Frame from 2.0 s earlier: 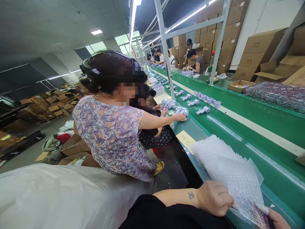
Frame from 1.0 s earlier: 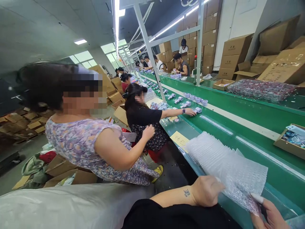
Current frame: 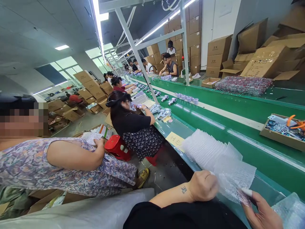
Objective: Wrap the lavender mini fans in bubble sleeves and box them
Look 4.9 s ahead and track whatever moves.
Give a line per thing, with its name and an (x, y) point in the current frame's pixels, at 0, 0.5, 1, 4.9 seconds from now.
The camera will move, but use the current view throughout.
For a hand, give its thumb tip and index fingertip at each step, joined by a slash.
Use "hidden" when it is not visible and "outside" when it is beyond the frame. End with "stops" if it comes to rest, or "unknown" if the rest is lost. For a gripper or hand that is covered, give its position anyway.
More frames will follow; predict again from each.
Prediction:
clear bubble sleeve: (234, 179) (239, 180) (248, 195) (270, 202)
bubble-wrapped mini fan: (290, 212) (290, 212) (298, 220) hidden
left hand: (216, 185)/(214, 185) (220, 181)/(221, 181) (227, 183)/(228, 185) outside
right hand: (242, 199)/(242, 191) (249, 198)/(246, 191) (292, 209)/outside outside

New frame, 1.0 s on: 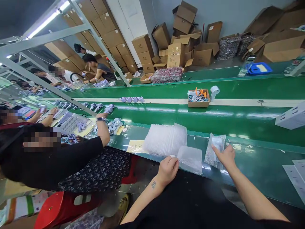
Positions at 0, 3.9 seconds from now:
clear bubble sleeve: (190, 159) (200, 153)
left hand: (177, 161)/(178, 162) (209, 190)/(206, 190)
right hand: (211, 146)/(224, 144) (241, 219)/(239, 216)

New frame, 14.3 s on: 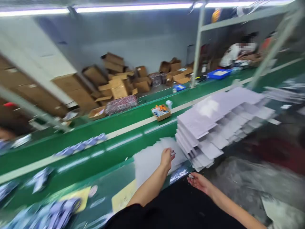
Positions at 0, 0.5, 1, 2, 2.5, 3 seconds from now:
clear bubble sleeve: hidden (161, 154) (161, 154) hidden hidden (167, 159)
left hand: (171, 147)/(170, 149) (153, 182)/(154, 185) (154, 190)/(145, 187) unknown
right hand: (190, 171)/(191, 174) (175, 168)/(172, 160) (167, 172)/(169, 159) unknown

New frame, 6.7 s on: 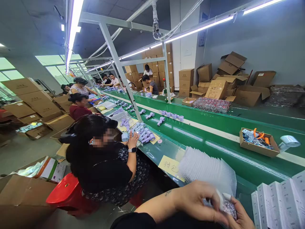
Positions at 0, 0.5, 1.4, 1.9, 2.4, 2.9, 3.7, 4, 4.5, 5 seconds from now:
clear bubble sleeve: (223, 197) (218, 191) (217, 201) (183, 177) (159, 176) (161, 151) (188, 162) (190, 165) (203, 185) (227, 212)
light blue mini fan: hidden hidden hidden (177, 148) (175, 147) (172, 153) (190, 183) (194, 189) (209, 206) outside
left hand: (223, 227)/(219, 218) (198, 196)/(200, 197) (207, 203)/(206, 196) (170, 175)/(173, 176) (156, 181)/(158, 182) (159, 156)/(161, 156) (181, 169)/(184, 170) (181, 174)/(184, 175) (191, 194)/(195, 195) outside
right hand: (224, 208)/(224, 197) (225, 206)/(222, 196) (226, 212)/(222, 201) (200, 173)/(197, 171) (171, 151)/(175, 146) (174, 160)/(173, 155) (191, 186)/(190, 174) (195, 190)/(193, 185) (209, 200)/(211, 195) outside

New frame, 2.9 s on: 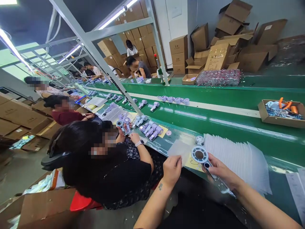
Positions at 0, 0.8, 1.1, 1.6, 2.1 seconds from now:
clear bubble sleeve: (179, 153) (223, 164) (228, 168) (252, 191) (300, 228)
light blue mini fan: (208, 165) (254, 212) (260, 218) outside outside
left hand: (179, 159)/(181, 158) (217, 176)/(219, 174) (219, 183)/(222, 182) (239, 207)/(245, 207) outside
right hand: (206, 167)/(198, 156) (242, 202)/(226, 175) (244, 202)/(233, 190) (273, 218)/(261, 199) outside

